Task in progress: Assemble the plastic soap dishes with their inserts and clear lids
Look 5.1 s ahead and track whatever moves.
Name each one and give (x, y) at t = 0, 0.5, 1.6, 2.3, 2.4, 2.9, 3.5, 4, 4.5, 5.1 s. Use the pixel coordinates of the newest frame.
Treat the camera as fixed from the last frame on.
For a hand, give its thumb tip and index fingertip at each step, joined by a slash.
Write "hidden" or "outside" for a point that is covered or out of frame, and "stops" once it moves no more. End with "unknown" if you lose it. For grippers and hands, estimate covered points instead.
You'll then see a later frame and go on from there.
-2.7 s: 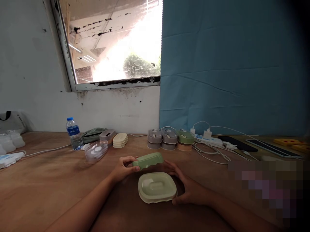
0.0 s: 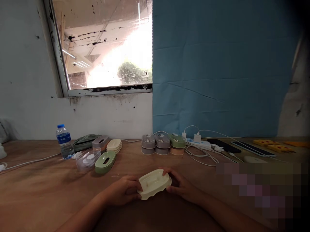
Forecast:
cream soap dish base: (155, 184) (118, 140) (114, 142) stops
clear soap dish lid: (148, 139) (148, 139) (148, 139) (147, 155) (148, 170) (155, 186) (138, 170) (142, 173) (104, 145) (89, 156)
gray slotted soap dish insert: (148, 142) (148, 142) (148, 142) (147, 161) (148, 176) (155, 194) (153, 194) stops
left hand: (141, 197)/(144, 193) (120, 143)/(120, 145) (142, 146)/(135, 138) (147, 172)/(141, 154) (143, 191)/(142, 165) (143, 210)/(148, 179) (128, 160)/(130, 164) (137, 186)/(140, 183) (104, 155)/(109, 151) (86, 160)/(91, 158)
right hand: (167, 189)/(163, 176) (166, 177)/(163, 170) (167, 183)/(164, 181) (170, 176)/(167, 167) (170, 179)/(166, 165) (170, 205)/(158, 175) (170, 206)/(159, 171) (169, 207)/(160, 188) stops

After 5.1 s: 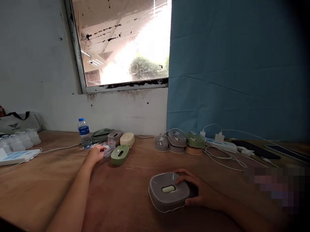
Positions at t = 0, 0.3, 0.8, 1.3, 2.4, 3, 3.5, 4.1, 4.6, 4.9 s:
gray slotted soap dish insert: (169, 191) (169, 191) (169, 191) (169, 190) (174, 183) (164, 167) (123, 150) stops
cream soap dish base: (169, 202) (169, 202) (169, 202) (169, 202) (175, 196) (174, 190) (173, 188) stops
left hand: (103, 151)/(107, 149) (106, 151)/(108, 149) (103, 146)/(102, 143) (108, 153)/(100, 148) (160, 198)/(168, 189) (149, 168)/(153, 165) (125, 156)/(127, 153) (123, 155)/(124, 152) stops
right hand: (187, 205)/(176, 186) (186, 205)/(176, 185) (187, 205)/(176, 185) (186, 205)/(176, 186) (188, 203)/(180, 165) (190, 208)/(181, 161) (187, 207)/(178, 167) stops

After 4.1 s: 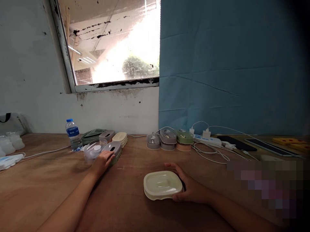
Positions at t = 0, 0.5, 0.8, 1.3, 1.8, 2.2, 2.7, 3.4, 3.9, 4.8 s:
cream soap dish base: (163, 185) (163, 184) (163, 184) (163, 184) (161, 181) (140, 155) (121, 132) (122, 135) (119, 135) (119, 135)
clear soap dish lid: (153, 138) (153, 138) (153, 138) (153, 138) (153, 138) (153, 138) (153, 138) (153, 138) (154, 136) (158, 170)
gray slotted soap dish insert: (153, 142) (153, 142) (153, 142) (153, 142) (153, 142) (153, 142) (153, 142) (153, 142) (154, 140) (158, 177)
left hand: (114, 155)/(116, 153) (114, 156)/(116, 152) (113, 156)/(115, 154) (114, 157)/(115, 151) (150, 196)/(154, 191) (139, 167)/(141, 164) (123, 136)/(122, 136) (129, 138)/(127, 133) (158, 146)/(151, 138) (148, 191)/(151, 167)
right hand: (175, 199)/(167, 164) (175, 199)/(167, 165) (175, 198)/(167, 164) (175, 198)/(167, 165) (172, 193)/(166, 165) (171, 182)/(167, 165) (172, 183)/(167, 168) (173, 184)/(167, 169) (173, 184)/(167, 170) (176, 186)/(167, 164)

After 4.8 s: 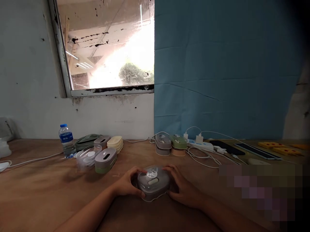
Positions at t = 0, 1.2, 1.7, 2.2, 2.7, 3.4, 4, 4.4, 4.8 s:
clear soap dish lid: (153, 177) (145, 167) (141, 169) (141, 169) (141, 169) (135, 161) (133, 161) (130, 157) (131, 158)
gray slotted soap dish insert: (153, 184) (152, 192) stops
cream soap dish base: (153, 196) (152, 205) stops
left hand: (143, 199)/(146, 173) (134, 163)/(138, 171) (129, 164)/(127, 168) (111, 160)/(112, 158) (126, 168)/(132, 165) (136, 169)/(139, 167) (132, 167)/(134, 167) (128, 159)/(128, 158) (132, 165)/(133, 165)
right hand: (171, 192)/(162, 170) (169, 206)/(163, 165) (170, 207)/(160, 171) (170, 206)/(160, 172) (170, 206)/(159, 173) (170, 206)/(160, 173) (171, 206)/(159, 176) (170, 206)/(158, 178) (170, 206)/(158, 179)

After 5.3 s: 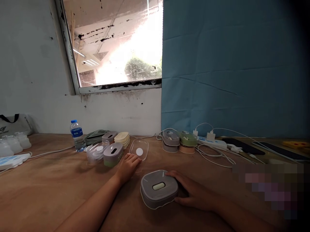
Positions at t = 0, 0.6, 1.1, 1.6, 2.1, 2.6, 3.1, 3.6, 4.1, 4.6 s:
clear soap dish lid: (139, 151) (139, 151) (134, 157) (130, 159) stops
gray slotted soap dish insert: (159, 188) (159, 189) (159, 189) (160, 189) (165, 184) (167, 179) (162, 170) (151, 143) (141, 141) (139, 141)
cream soap dish base: (159, 200) (159, 201) (160, 201) (162, 202) (167, 196) (169, 191) (166, 182) (165, 185) (171, 175) (152, 152)
left hand: (141, 162)/(142, 162) (139, 162)/(140, 163) (133, 164)/(135, 165) (132, 165)/(130, 167) (141, 166)/(141, 161) (160, 193)/(162, 180) (155, 172)/(158, 172) (150, 146)/(149, 146) (144, 143)/(142, 143) (141, 143)/(140, 141)
right hand: (179, 203)/(166, 175) (178, 202)/(166, 175) (179, 203)/(166, 175) (182, 207)/(168, 178) (182, 196)/(177, 178) (183, 181)/(175, 162) (182, 174)/(174, 162) (175, 178)/(170, 177) (170, 194)/(163, 191) (154, 160)/(150, 159)

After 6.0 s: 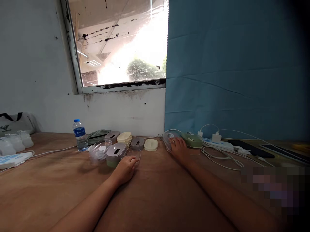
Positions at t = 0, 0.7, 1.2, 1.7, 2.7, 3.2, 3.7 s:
clear soap dish lid: (171, 137) (166, 184) (165, 173) (161, 173) (133, 155) stops
gray soap dish with cream base: (170, 142) (165, 192) (166, 198) (170, 203) (169, 202) (169, 202) (174, 189)
left hand: (133, 167)/(140, 161) (155, 203)/(160, 179) (156, 175)/(153, 168) (150, 176)/(155, 177) (134, 162)/(136, 162) (132, 162)/(133, 162) (168, 218)/(173, 196)
right hand: (169, 147)/(168, 139) (185, 218)/(169, 179) (189, 214)/(174, 164) (195, 212)/(177, 184) (192, 218)/(176, 188) (194, 224)/(170, 182) (193, 200)/(176, 167)

